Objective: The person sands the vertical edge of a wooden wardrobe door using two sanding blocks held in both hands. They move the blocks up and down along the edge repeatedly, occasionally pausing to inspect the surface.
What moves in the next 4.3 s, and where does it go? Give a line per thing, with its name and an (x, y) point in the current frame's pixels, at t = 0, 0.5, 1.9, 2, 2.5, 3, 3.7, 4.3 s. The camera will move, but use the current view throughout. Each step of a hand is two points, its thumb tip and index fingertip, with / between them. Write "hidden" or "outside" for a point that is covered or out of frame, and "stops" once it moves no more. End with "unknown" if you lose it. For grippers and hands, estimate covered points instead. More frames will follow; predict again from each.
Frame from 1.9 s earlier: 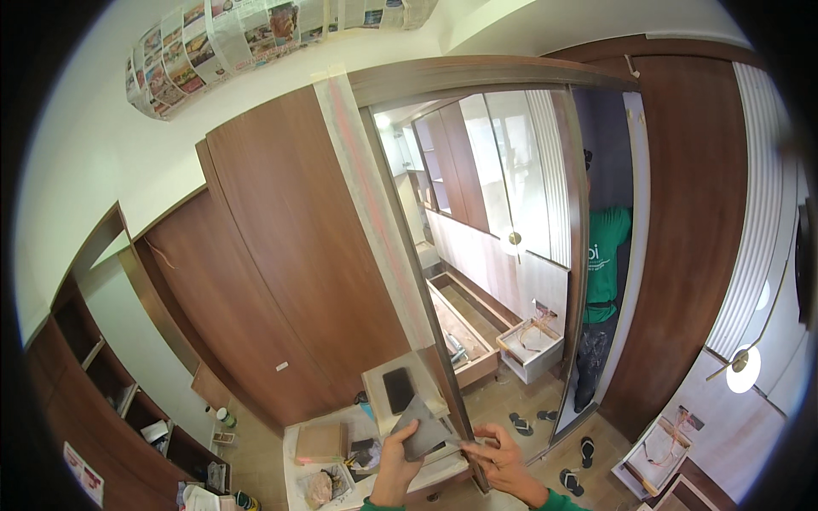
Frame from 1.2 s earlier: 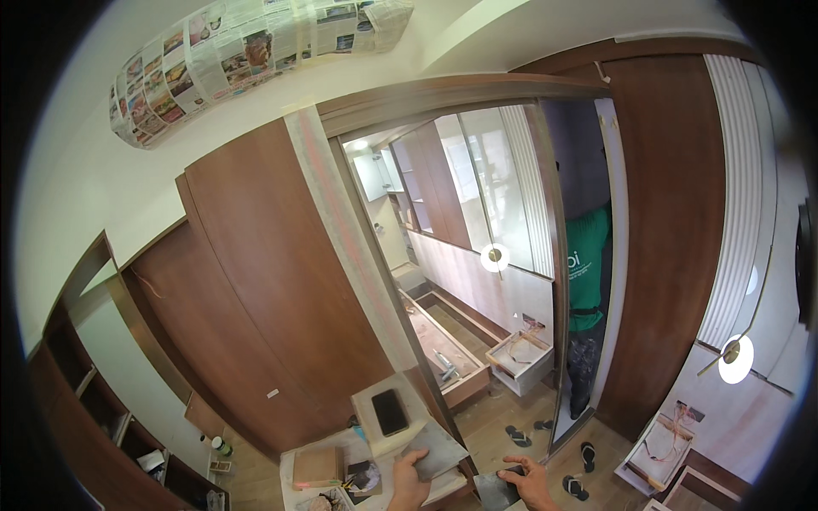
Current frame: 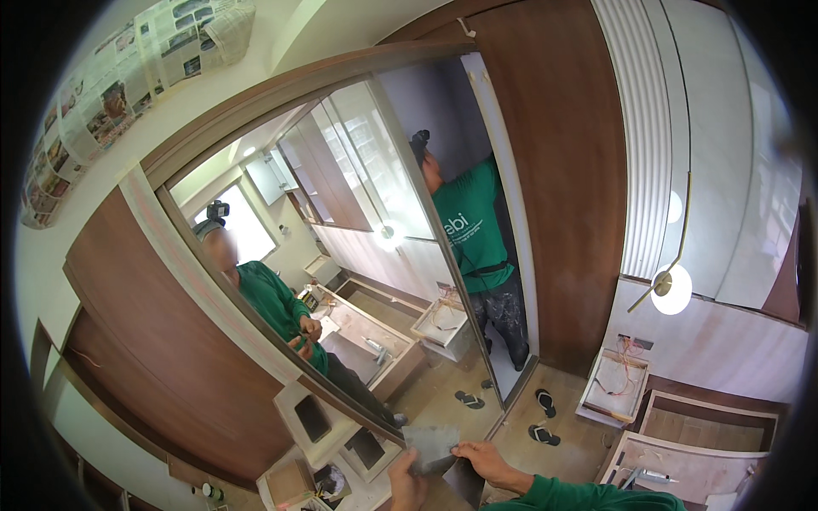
light gray stained metal scraper blade: (432, 448) (481, 425) (522, 432) (518, 433) (486, 444) (469, 452) (468, 454) (487, 438)
dark gray metal scraper blade: (464, 483) (500, 466) (527, 475) (523, 475) (497, 480) (482, 488) (479, 491) (498, 476)
left hand: (409, 450)/(419, 443) (234, 311)/(226, 298) (232, 137)/(205, 110) (238, 136)/(208, 107) (245, 131)/(208, 106) (247, 128)/(211, 104) (244, 132)/(209, 105) (241, 136)/(206, 104)
right hand: (453, 450)/(453, 458) (500, 430)/(494, 436) (538, 442)/(531, 446) (536, 443)/(528, 445) (506, 451)/(499, 453) (489, 459)/(484, 460) (489, 463)/(482, 466) (509, 447)/(501, 449)

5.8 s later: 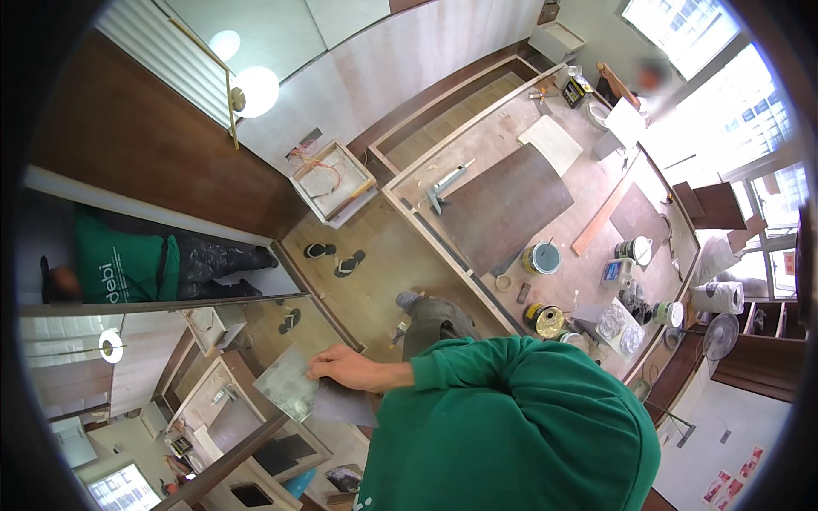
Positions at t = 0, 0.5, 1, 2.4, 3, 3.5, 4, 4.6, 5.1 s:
light gray stained metal scraper blade: (289, 383) (295, 394) (301, 361) (258, 219) (250, 191) (256, 191) (280, 209) (272, 220) (280, 230)
dark gray metal scraper blade: (344, 404) (347, 413) (351, 377) hidden hidden hidden hidden (305, 204) (313, 214)
right hand: (308, 372)/(313, 380) (312, 383)/(325, 390) (315, 347)/(321, 355) (273, 192)/(281, 204) (265, 165)/(271, 177) (270, 162)/(277, 177) (289, 183)/(292, 194) (283, 195)/(291, 208) (289, 210)/(294, 219)

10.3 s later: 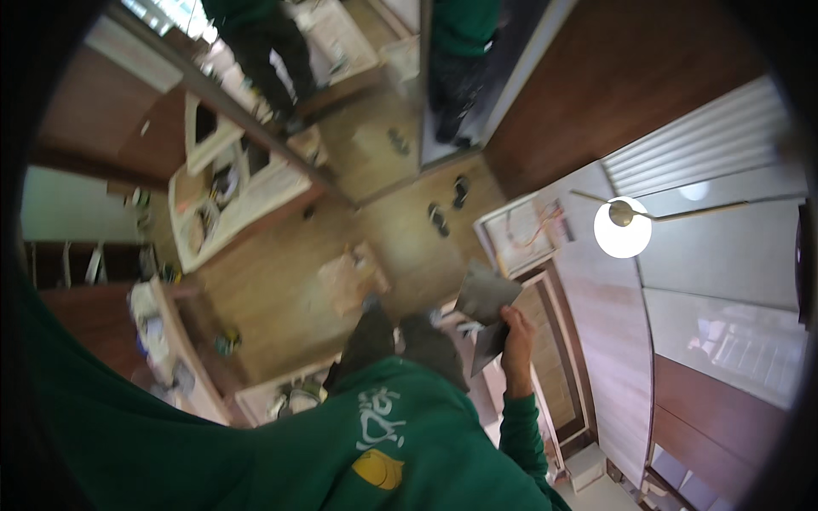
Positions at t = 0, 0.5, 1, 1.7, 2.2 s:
light gray stained metal scraper blade: (487, 295) (472, 252) (439, 240) (328, 186) (224, 180)
dark gray metal scraper blade: (488, 346) (479, 305) (442, 292) (331, 235) (231, 239)
right hand: (504, 311)/(497, 312) (491, 264)/(485, 268) (457, 255)/(453, 267) (343, 201)/(338, 203) (234, 197)/(232, 208)

